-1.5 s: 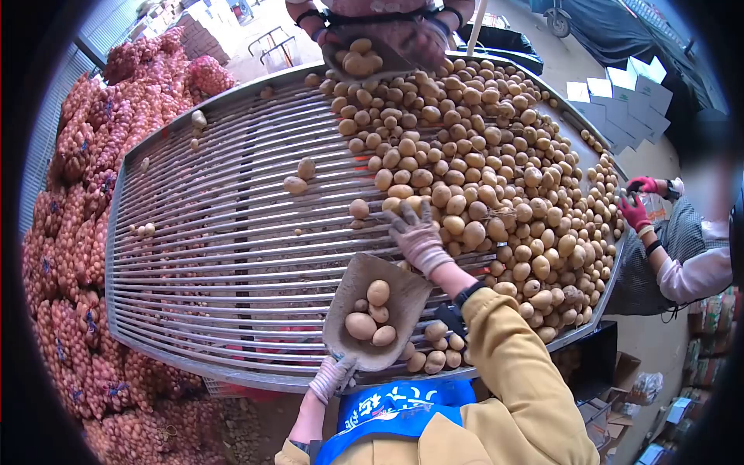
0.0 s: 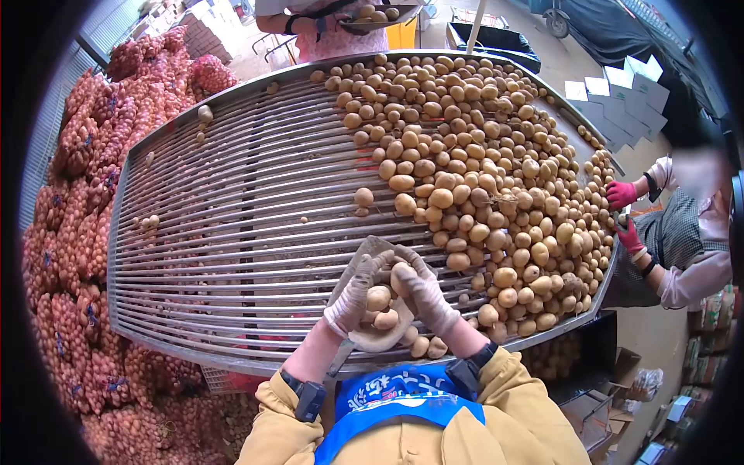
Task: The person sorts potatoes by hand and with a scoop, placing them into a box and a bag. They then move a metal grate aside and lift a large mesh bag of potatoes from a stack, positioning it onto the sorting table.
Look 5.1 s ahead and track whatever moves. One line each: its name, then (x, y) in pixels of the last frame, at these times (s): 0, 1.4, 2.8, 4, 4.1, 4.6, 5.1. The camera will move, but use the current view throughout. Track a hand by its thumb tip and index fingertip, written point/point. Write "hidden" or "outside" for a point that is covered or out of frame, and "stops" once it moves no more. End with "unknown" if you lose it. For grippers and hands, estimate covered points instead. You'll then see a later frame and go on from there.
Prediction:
metal scoop: (374, 302) (355, 291) (367, 305) (368, 304) (369, 302) (382, 301) (379, 299)
round potato: hidden hidden hidden hidden (444, 331) (458, 318) (465, 300)
left hand: (364, 255)/(390, 256) (332, 328)/(332, 321) (341, 339)/(342, 336) (349, 347)/(350, 346) (349, 346)/(350, 345) (359, 341)/(360, 336) (354, 338)/(356, 334)
right hand: (403, 267)/(397, 252) (384, 365)/(385, 360) (424, 312)/(427, 292) (435, 356)/(437, 341) (434, 356)/(435, 342) (464, 330)/(454, 302) (466, 308)/(461, 288)

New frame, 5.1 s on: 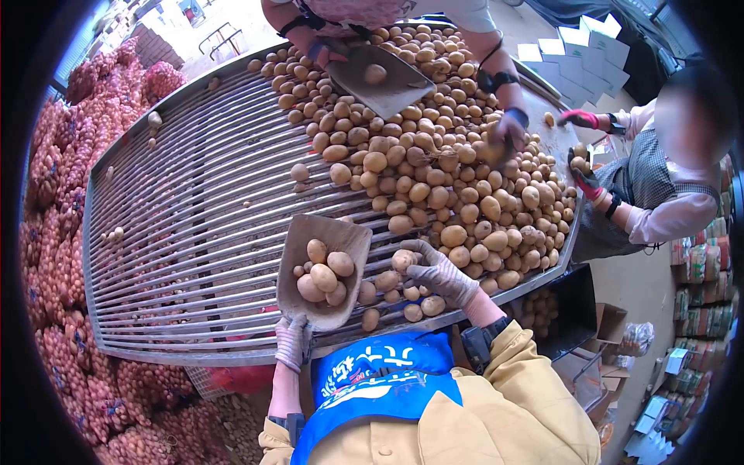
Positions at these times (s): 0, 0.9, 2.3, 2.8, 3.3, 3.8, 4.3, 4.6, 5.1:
metal scoop: (322, 272) (323, 271) (333, 278) (367, 257) (394, 248) (394, 248) (390, 247) (383, 245) (384, 245)
round potato: (403, 260) (332, 283) hidden hidden hidden hidden hidden hidden hidden
left hand: (304, 315)/(305, 311) (298, 312)/(300, 309) (287, 300)/(291, 297) (328, 295)/(331, 294) (350, 276)/(354, 272) (350, 273)/(356, 270) (345, 272)/(350, 266) (338, 272)/(343, 269) (339, 270)/(344, 268)
right hand: (404, 268)/(400, 249) (331, 284)/(329, 253) (486, 241)/(506, 233) (441, 251)/(455, 231) (492, 226)/(496, 225) (485, 235)/(492, 231) (485, 227)/(495, 221) (481, 248)/(491, 235) (470, 232)/(489, 217)

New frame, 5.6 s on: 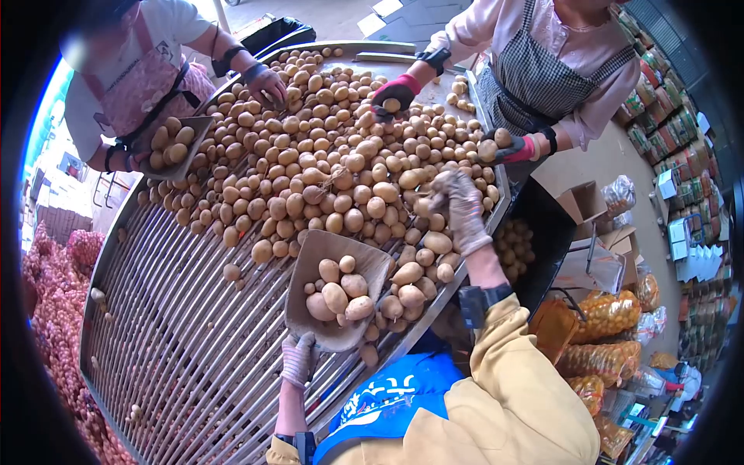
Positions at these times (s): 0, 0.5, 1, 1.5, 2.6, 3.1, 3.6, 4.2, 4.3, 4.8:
metal scoop: (336, 291) (330, 291) (334, 290) (332, 289) (332, 290) (328, 291) (318, 300) (375, 321) (395, 333) (489, 401)
left hand: (312, 335)/(314, 329) (312, 334)/(313, 329) (313, 333)/(315, 329) (313, 334)/(317, 331) (311, 333)/(316, 333) (311, 333)/(317, 336) (302, 345)/(308, 344) (339, 356)/(340, 352) (358, 368)/(357, 363) (458, 410)/(457, 408)
right hand: (442, 176)/(438, 180) (348, 281)/(343, 244) (363, 219)/(376, 196) (405, 231)/(400, 211) (408, 204)/(393, 208) (366, 222)/(349, 233) (375, 262)/(359, 250) (493, 378)/(501, 370) (503, 397)/(511, 393) (518, 433)/(524, 429)

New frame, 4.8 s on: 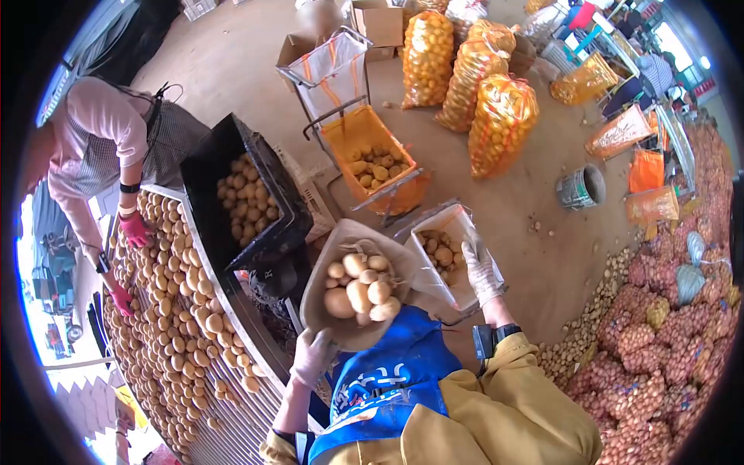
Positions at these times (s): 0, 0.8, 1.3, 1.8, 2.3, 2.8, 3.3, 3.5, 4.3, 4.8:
metal scoop: (355, 287) (435, 257) (267, 304) (238, 441) (222, 416) (227, 421) (208, 404) (205, 405) (233, 426) (209, 404)
left hand: (332, 336)/(331, 335) (432, 292)/(419, 267) (295, 368)/(263, 350) (269, 460)/(270, 456) (249, 436)/(253, 432) (251, 436)/(257, 434) (230, 426)/(238, 423) (227, 425)/(235, 422) (255, 439)/(260, 435) (230, 423)/(236, 421)
right hand: (459, 242)/(465, 226) (454, 268)/(448, 267) (386, 243)/(391, 232) (209, 372)/(197, 368) (194, 391)/(190, 391) (169, 386)/(162, 386) (144, 359)/(151, 361) (154, 382)/(160, 381) (183, 379)/(178, 377) (172, 385)/(167, 387)

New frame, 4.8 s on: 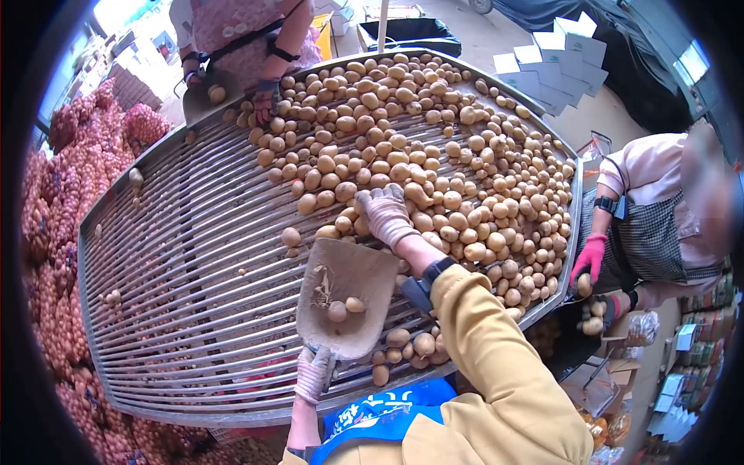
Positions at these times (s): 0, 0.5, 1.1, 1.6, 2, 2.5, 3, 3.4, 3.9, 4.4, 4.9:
metal scoop: (345, 298) (339, 289) (327, 302) (330, 295) (330, 295) (328, 295) (302, 327) stops
left hand: (328, 345)/(327, 342) (320, 335)/(321, 337) (310, 346)/(311, 347) (314, 339)/(316, 337) (316, 338)/(318, 339) (316, 339)/(320, 341) (294, 370)/(297, 374) (295, 369)/(298, 373) (294, 372)/(299, 376) (298, 369)/(299, 370) (297, 370)/(301, 368)
right hand: (366, 215)/(362, 199) (410, 200)/(412, 179) (378, 253)/(382, 239) (429, 197)/(426, 177) (404, 248)/(404, 233) (363, 289)/(368, 267) (328, 257)/(318, 244) (371, 234)/(360, 228) (433, 245)/(434, 235) (387, 373)/(381, 350) (387, 377)/(383, 352)

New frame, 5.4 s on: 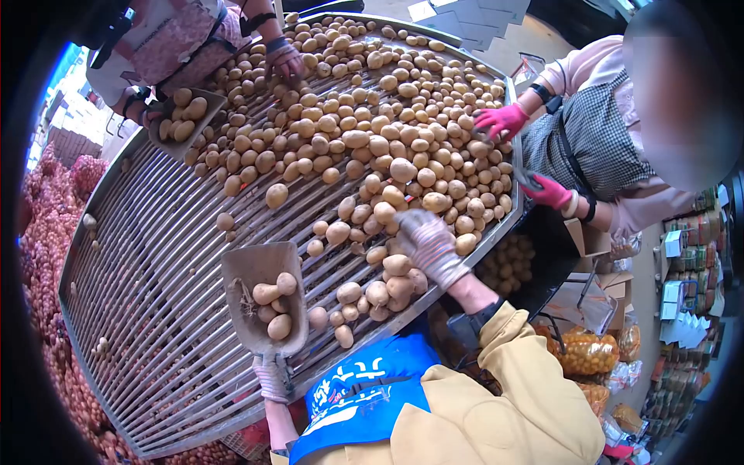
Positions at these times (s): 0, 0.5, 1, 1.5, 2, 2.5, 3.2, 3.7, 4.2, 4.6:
metal scoop: (266, 298) (274, 293) (286, 283) (281, 279) stops
left hand: (270, 345)/(274, 347) (275, 340)/(278, 343) (275, 332)/(278, 333) (272, 327)/(274, 325) (272, 327)/(273, 323) (271, 324)/(273, 323) stops
right hand: (398, 240)/(397, 222) (381, 255)/(389, 240) (380, 252)/(384, 232) (362, 246)/(361, 231) (330, 257)/(328, 233) (334, 230)/(322, 211) (341, 308)/(331, 280) (338, 309)/(331, 276) (302, 342)/(285, 324) (456, 254)/(480, 236)

